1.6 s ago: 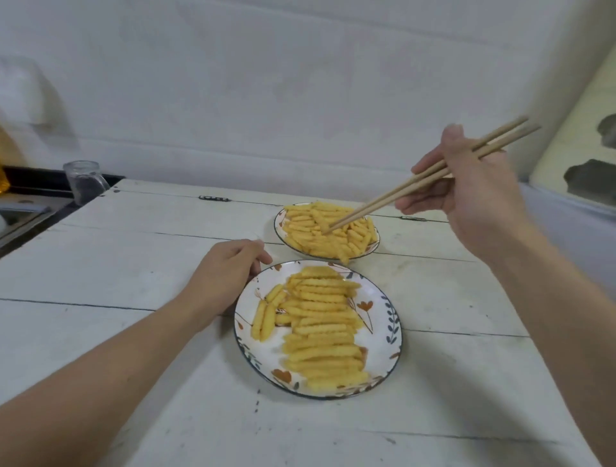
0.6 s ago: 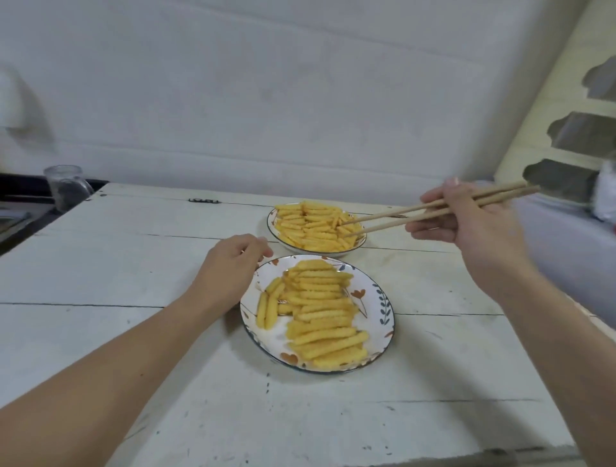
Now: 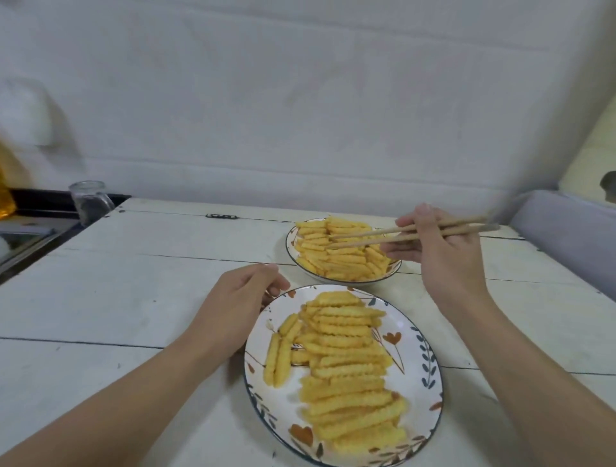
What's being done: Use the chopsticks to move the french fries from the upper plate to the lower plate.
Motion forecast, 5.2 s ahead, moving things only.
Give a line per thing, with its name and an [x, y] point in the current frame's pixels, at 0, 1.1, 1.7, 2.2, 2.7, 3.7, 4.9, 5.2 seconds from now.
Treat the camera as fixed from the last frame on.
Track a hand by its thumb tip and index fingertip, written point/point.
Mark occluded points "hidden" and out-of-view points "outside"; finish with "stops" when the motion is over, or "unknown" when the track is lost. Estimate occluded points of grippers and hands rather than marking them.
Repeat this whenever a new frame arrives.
pair of wooden chopsticks: [412, 233] [415, 211] [413, 192] [421, 183] [500, 263] [417, 230] [478, 235] [436, 247]
long thick crinkle-cut fry: hidden hidden [342, 222] [350, 223] [362, 369] [354, 404] stops
crinkle-cut fry: hidden hidden hidden hidden hidden [344, 247] [356, 306] [356, 306]
right hand: [422, 202]/[398, 226] [426, 173]/[409, 205] [415, 160]/[407, 189] [428, 144]/[415, 178] [512, 175]/[486, 244] [427, 200]/[406, 222] [501, 201]/[470, 229] [446, 218]/[426, 241]

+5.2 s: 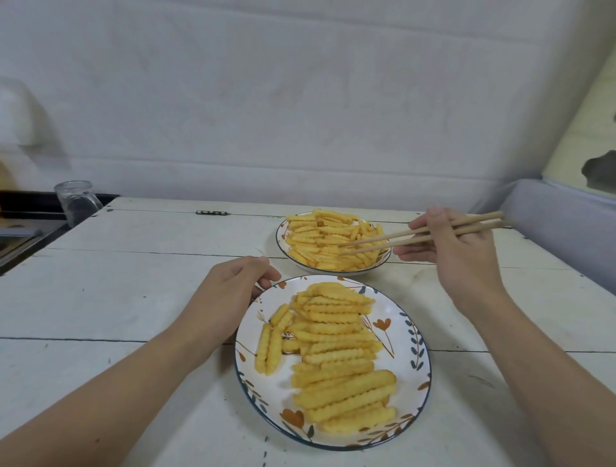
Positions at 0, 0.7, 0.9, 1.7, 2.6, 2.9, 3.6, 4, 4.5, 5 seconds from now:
pair of wooden chopsticks: [423, 234] [433, 235] [427, 237] [469, 221] [431, 230] [447, 231] [429, 229] [428, 226] [435, 243] [432, 229]
crinkle-cut fry: [337, 250] [339, 254] [340, 255] [344, 262] [328, 306] [328, 306] [328, 306] [328, 306] hidden hidden
crinkle-cut fry: hidden hidden hidden hidden [341, 240] [330, 282] [326, 300] stops
crinkle-cut fry: hidden hidden hidden hidden hidden hidden [339, 239] [342, 238] [334, 305] [334, 310]
right hand: [431, 205]/[412, 228] [443, 202]/[423, 226] [440, 203]/[416, 232] [478, 176]/[464, 210] [443, 198]/[419, 222] [481, 179]/[450, 218] [441, 202]/[419, 222] [440, 195]/[415, 220] [464, 186]/[441, 229] [447, 199]/[424, 221]

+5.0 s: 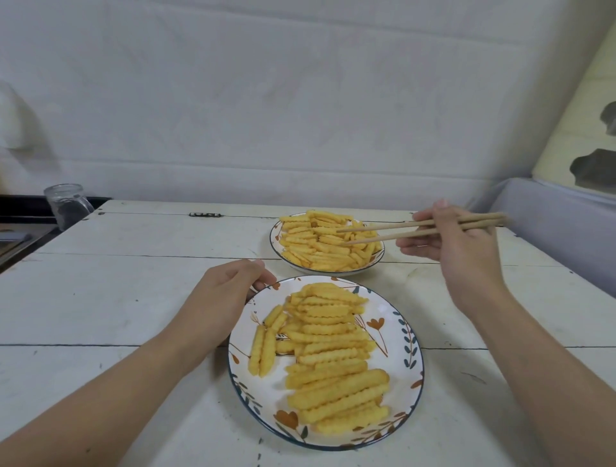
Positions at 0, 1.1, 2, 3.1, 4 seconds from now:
pair of wooden chopsticks: [424, 228] [435, 228] [432, 229] [394, 254] [439, 227]
crinkle-cut fry: hidden [327, 270] [326, 285] stops
crinkle-cut fry: hidden hidden [365, 248] [283, 365] [283, 365]
left hand: [260, 261]/[278, 286] [259, 260]/[278, 286] [259, 258]/[278, 286] [245, 249]/[270, 278] [253, 252]/[274, 283]
right hand: [438, 199]/[416, 221] [464, 180]/[435, 217] [432, 197]/[418, 222] [425, 191]/[401, 232] [449, 194]/[426, 220]

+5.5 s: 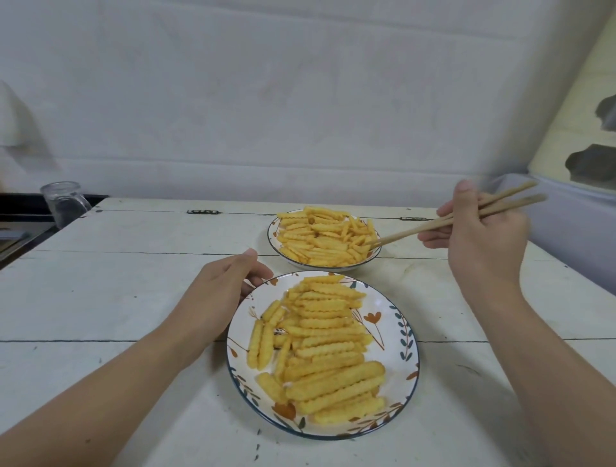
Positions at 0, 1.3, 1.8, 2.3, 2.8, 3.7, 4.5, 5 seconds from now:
pair of wooden chopsticks: [454, 220] [456, 214] [429, 221] [460, 208] [373, 258] [398, 233] [373, 247] [426, 223]
short crinkle-cut fry: [367, 245] [248, 346] stops
slim crinkle-cut fry: hidden hidden [370, 231] [352, 222] [267, 325] [259, 339] stops
short crinkle-cut fry: hidden hidden hidden hidden hidden [323, 242] [269, 297] [270, 301]
right hand: [467, 178]/[443, 213] [478, 175]/[441, 205] [432, 193]/[415, 217] [495, 179]/[449, 204] [391, 203]/[360, 253] [404, 202]/[383, 226] [404, 198]/[370, 240] [439, 188]/[407, 214]

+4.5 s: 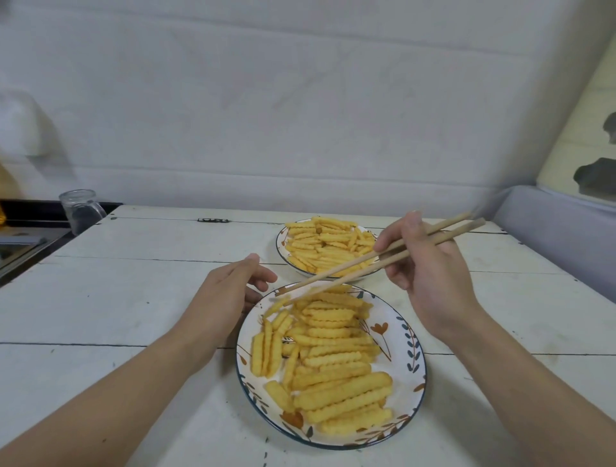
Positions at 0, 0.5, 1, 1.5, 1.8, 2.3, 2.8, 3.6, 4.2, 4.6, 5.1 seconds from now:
pair of wooden chopsticks: [381, 259] [433, 235] [396, 244] [409, 238] [384, 248] [480, 218] [479, 221] [419, 229] [543, 269] [445, 227] [481, 220]
small crinkle-cut fry: hidden hidden hidden hidden hidden [362, 266] [382, 348] stops
thin crinkle-cut fry: hidden hidden hidden hidden hidden hidden hidden [330, 250] [379, 334] stops
right hand: [411, 212]/[378, 251] [446, 202]/[414, 226] [409, 213]/[384, 239] [436, 202]/[401, 231] [392, 218]/[372, 244] [522, 160]/[475, 209] [503, 167]/[480, 210] [448, 187]/[411, 223] [569, 213]/[530, 261] [446, 191]/[428, 224] [509, 177]/[470, 218]

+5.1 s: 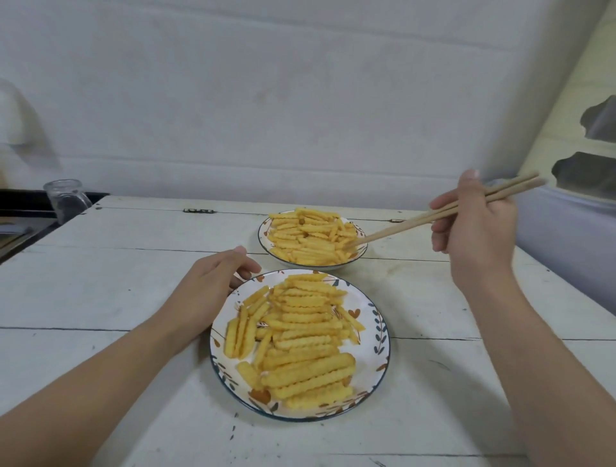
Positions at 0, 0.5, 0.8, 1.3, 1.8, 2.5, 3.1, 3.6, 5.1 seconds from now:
pair of wooden chopsticks: [446, 211] [460, 223] [430, 224] [434, 226] [457, 233] [421, 229] [458, 216] [438, 244] [455, 246]
small crinkle-cut fry: [348, 245] [348, 306] [348, 306] [348, 306] [348, 306] [348, 306] [348, 306] hidden hidden
short crinkle-cut fry: hidden hidden [348, 248] [345, 251] [360, 300] [358, 308] [358, 308] [358, 308] hidden
slim crinkle-cut fry: hidden hidden hidden hidden [349, 250] [351, 248] [350, 254] [351, 330] [356, 339]
right hand: [472, 169]/[436, 208] [477, 169]/[453, 215] [444, 193]/[417, 221] [461, 189]/[423, 222] [483, 173]/[454, 223] [429, 201]/[412, 226] [485, 173]/[457, 206] [447, 185]/[436, 234] [464, 193]/[442, 241]

